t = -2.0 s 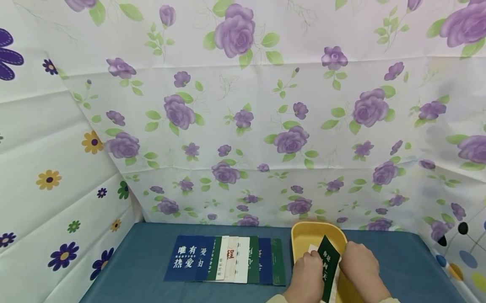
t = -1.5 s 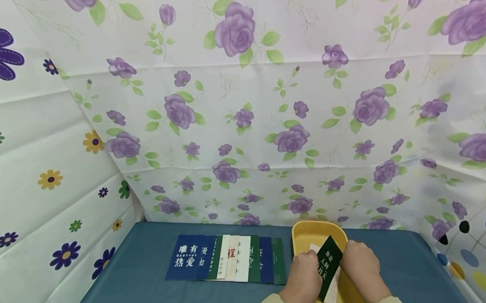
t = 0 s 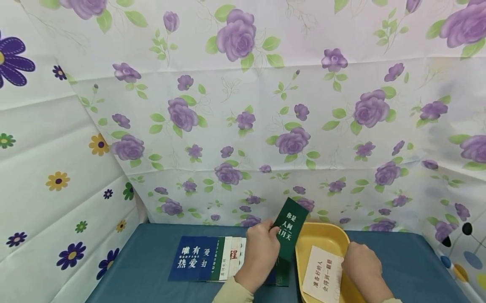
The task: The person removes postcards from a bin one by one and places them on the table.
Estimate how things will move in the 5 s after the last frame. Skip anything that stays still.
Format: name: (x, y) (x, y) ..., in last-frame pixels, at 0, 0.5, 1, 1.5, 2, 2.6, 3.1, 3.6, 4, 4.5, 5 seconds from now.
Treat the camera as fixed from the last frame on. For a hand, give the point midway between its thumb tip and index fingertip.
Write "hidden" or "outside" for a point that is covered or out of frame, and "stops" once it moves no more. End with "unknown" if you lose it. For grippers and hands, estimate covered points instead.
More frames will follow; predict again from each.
dark green postcard with white text: (289, 227) (258, 218) (230, 218) (202, 228) (178, 243) (177, 254) (177, 256) (178, 256) (178, 257) (182, 255) (176, 257)
left hand: (274, 225) (247, 216) (218, 216) (191, 225) (168, 239) (167, 253) (167, 258) (167, 259) (168, 259) (175, 244) (210, 213)

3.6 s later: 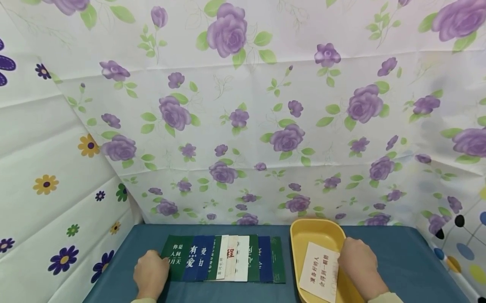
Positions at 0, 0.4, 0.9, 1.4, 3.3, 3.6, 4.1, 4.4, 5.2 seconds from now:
cream postcard with vertical red text: (319, 272) (319, 272) (319, 272) (319, 272) (319, 272) (329, 265) stops
left hand: (163, 260) (164, 260) (171, 244) (205, 213) (311, 237) (318, 249) (319, 258) (316, 261) (318, 267)

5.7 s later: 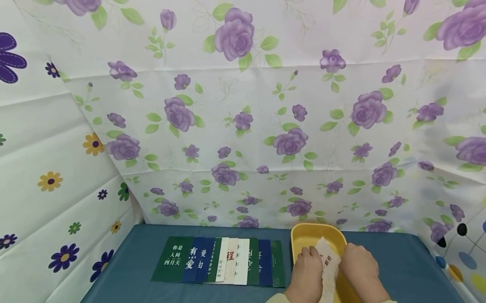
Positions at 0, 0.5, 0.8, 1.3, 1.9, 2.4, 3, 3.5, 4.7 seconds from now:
cream postcard with vertical red text: (328, 265) (328, 264) (326, 263) (317, 258) (286, 232) (250, 217) (210, 215) (176, 222) (166, 255)
left hand: (310, 257) (308, 256) (310, 256) (304, 253) (272, 226) (238, 214) (198, 214) (162, 222) (153, 257)

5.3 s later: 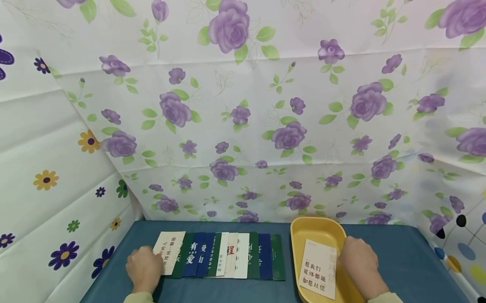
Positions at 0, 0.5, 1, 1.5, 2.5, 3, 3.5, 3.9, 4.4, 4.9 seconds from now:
cream postcard with vertical red text: (166, 252) (156, 259) stops
cream postcard with horizontal red text: (318, 269) (318, 269) (318, 269) (318, 269) (327, 262) (325, 262) (326, 261) (327, 261) (327, 261) (296, 236)
left hand: (153, 252) (178, 223) (239, 208) (282, 219) (316, 255) (316, 261) (316, 266) (314, 264) (311, 258) (282, 230)

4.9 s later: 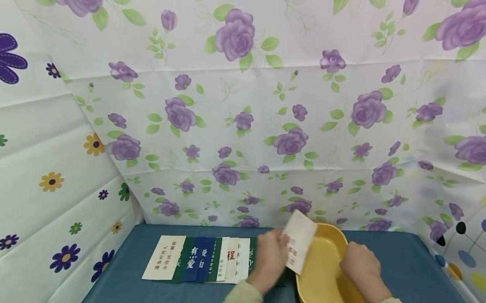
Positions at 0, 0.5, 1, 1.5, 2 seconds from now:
cream postcard with horizontal red text: (298, 241) (189, 236) (149, 248) (152, 255) hidden
left hand: (284, 235) (179, 231) (137, 247) (140, 252) unknown

